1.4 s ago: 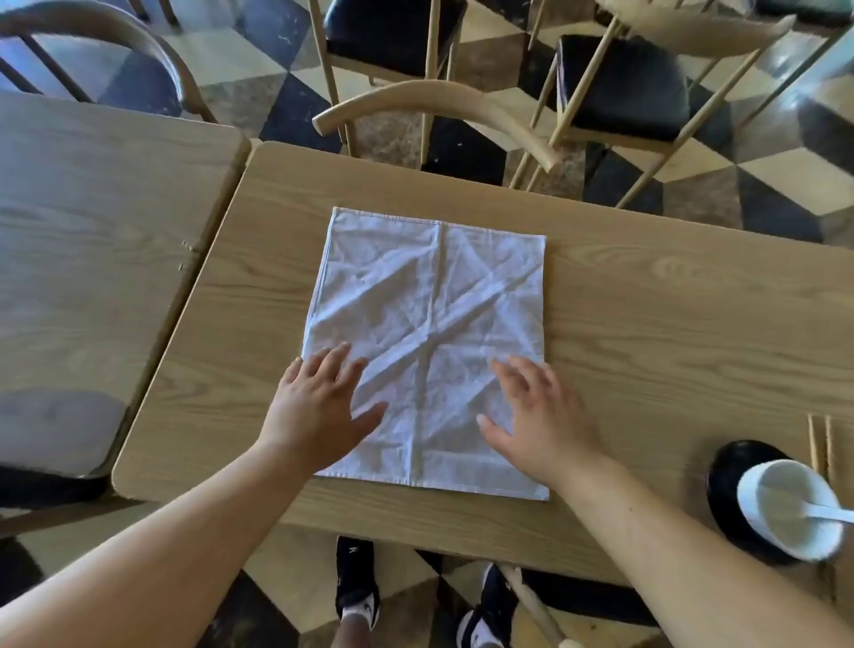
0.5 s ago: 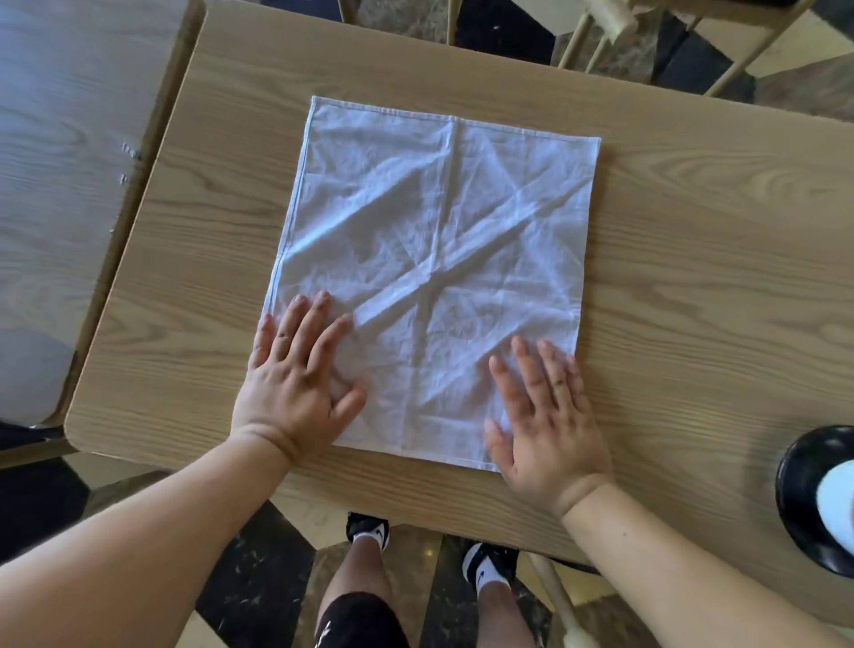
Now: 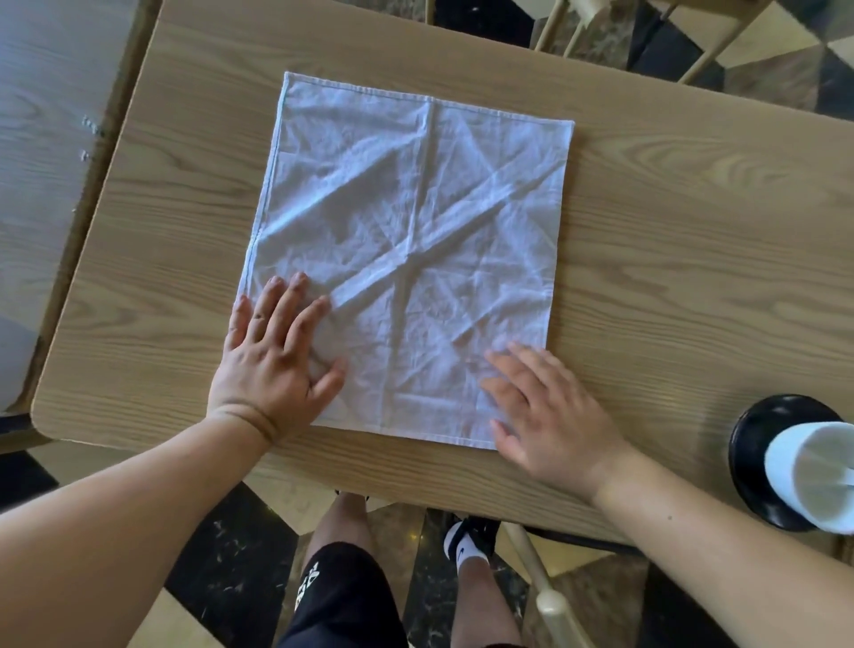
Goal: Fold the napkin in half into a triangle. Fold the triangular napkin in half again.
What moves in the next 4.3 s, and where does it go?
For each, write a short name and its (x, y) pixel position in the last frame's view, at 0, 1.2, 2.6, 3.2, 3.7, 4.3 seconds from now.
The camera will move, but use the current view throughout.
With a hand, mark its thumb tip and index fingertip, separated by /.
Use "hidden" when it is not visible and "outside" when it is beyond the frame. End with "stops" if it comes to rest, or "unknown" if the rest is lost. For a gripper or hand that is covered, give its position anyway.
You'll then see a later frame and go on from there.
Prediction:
white cloth napkin: (403, 259) (373, 235) (333, 199) (376, 202) (256, 208) (277, 227)
left hand: (339, 359)/(318, 292) (354, 332)/(350, 318) (268, 133)/(244, 103) (314, 215)/(305, 190) (211, 209)/(241, 240) (194, 325)/(167, 341)
right hand: (498, 421)/(491, 380) (404, 255)/(414, 277) (346, 75)/(363, 59) (528, 153)/(534, 164) (318, 189)/(319, 184) (247, 364)/(237, 340)

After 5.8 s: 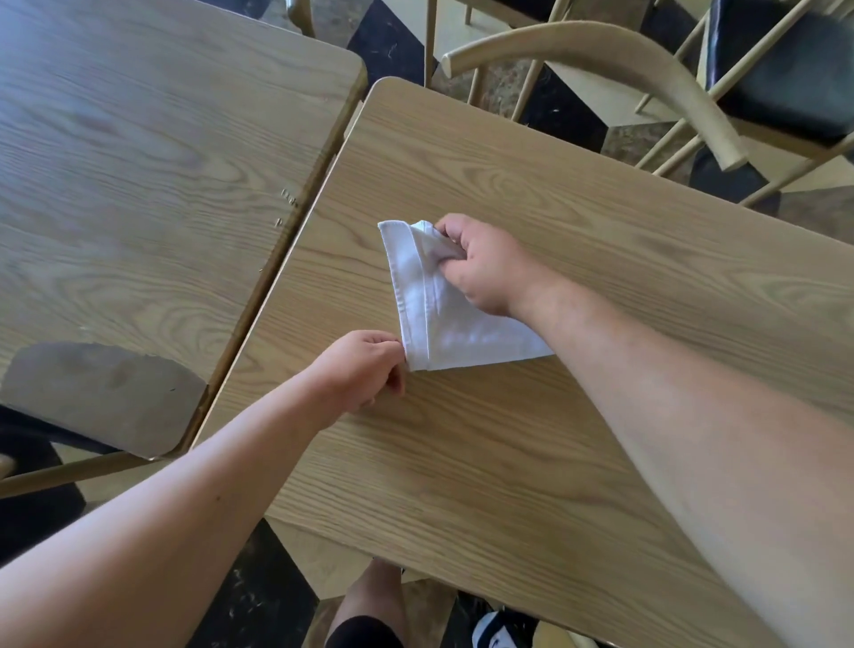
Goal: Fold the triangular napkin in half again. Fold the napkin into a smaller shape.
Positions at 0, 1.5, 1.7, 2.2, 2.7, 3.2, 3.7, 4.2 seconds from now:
white cloth napkin: (450, 310) (486, 314) (486, 314) (481, 323) (556, 402) (568, 427) (558, 395) (562, 383)
left hand: (395, 363)/(402, 381) (440, 271)/(428, 223) (439, 272)/(426, 226) (443, 291)/(421, 257) (502, 443)/(496, 448) (483, 454)/(520, 423) (539, 419)/(508, 442) (539, 370)/(515, 370)
right hand: (446, 264)/(432, 259) (487, 356)/(519, 306) (414, 381)/(434, 317) (517, 368)/(540, 322) (517, 511)/(529, 423) (574, 489)/(529, 459) (553, 407)/(557, 416) (548, 353)/(585, 367)

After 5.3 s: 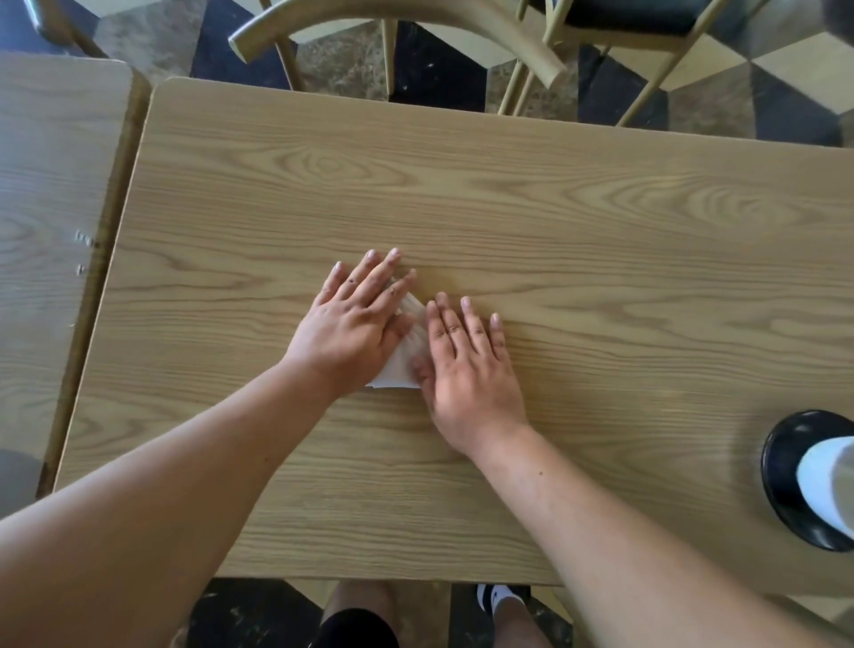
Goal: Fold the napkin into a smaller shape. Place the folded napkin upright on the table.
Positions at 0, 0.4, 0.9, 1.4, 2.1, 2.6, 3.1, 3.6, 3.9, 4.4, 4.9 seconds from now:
white cloth napkin: (406, 353) (406, 353) (406, 353) (413, 364) (404, 366) (404, 366) (404, 366) (401, 383) (393, 400) (393, 400) (433, 423)
left hand: (405, 314)/(407, 272) (402, 307)/(404, 266) (403, 307)/(406, 269) (378, 342)/(354, 325) (388, 357)/(379, 311) (386, 378)/(379, 324) (374, 401)/(352, 342) (401, 425)/(386, 424) (401, 320)/(405, 275) (403, 323)/(404, 282) (403, 396)/(374, 399)
right hand: (421, 358)/(437, 307) (452, 359)/(467, 314) (454, 358)/(467, 313) (447, 326)/(455, 275) (443, 322)/(447, 274) (410, 378)/(412, 322) (440, 392)/(444, 331) (438, 345)/(432, 323) (383, 404)/(403, 341) (384, 485)/(401, 409) (469, 422)/(467, 416)

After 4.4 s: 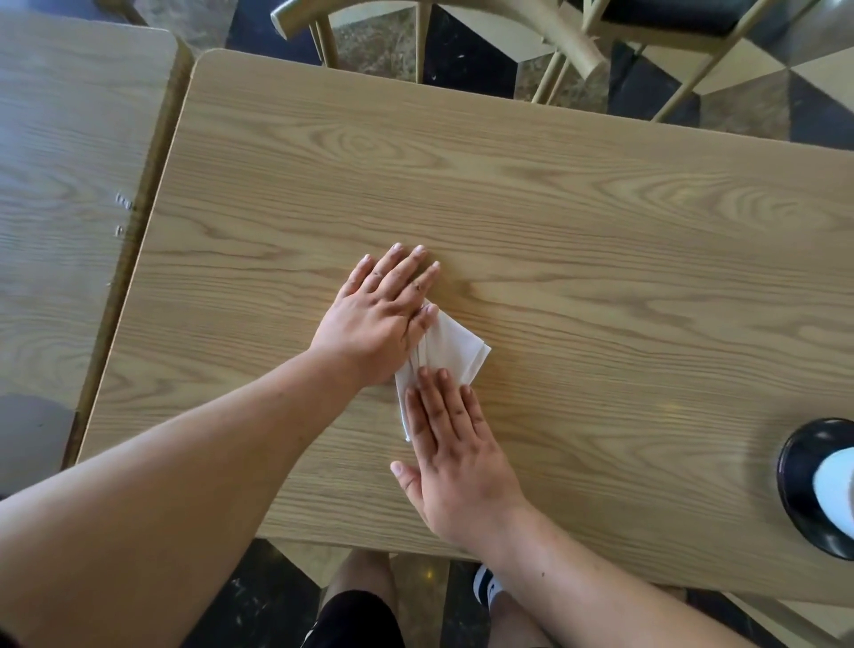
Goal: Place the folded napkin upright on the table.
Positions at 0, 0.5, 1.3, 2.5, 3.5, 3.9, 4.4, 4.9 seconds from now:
white cloth napkin: (442, 355) (466, 385) (690, 451) outside outside outside outside outside
left hand: (428, 303)/(430, 263) (423, 374)/(395, 375) (555, 407)/(544, 417) (693, 468)/(687, 466) outside outside outside outside
right hand: (399, 460)/(420, 388) (487, 403)/(485, 399) (573, 414)/(573, 410) (756, 494)/(754, 500) outside outside outside outside

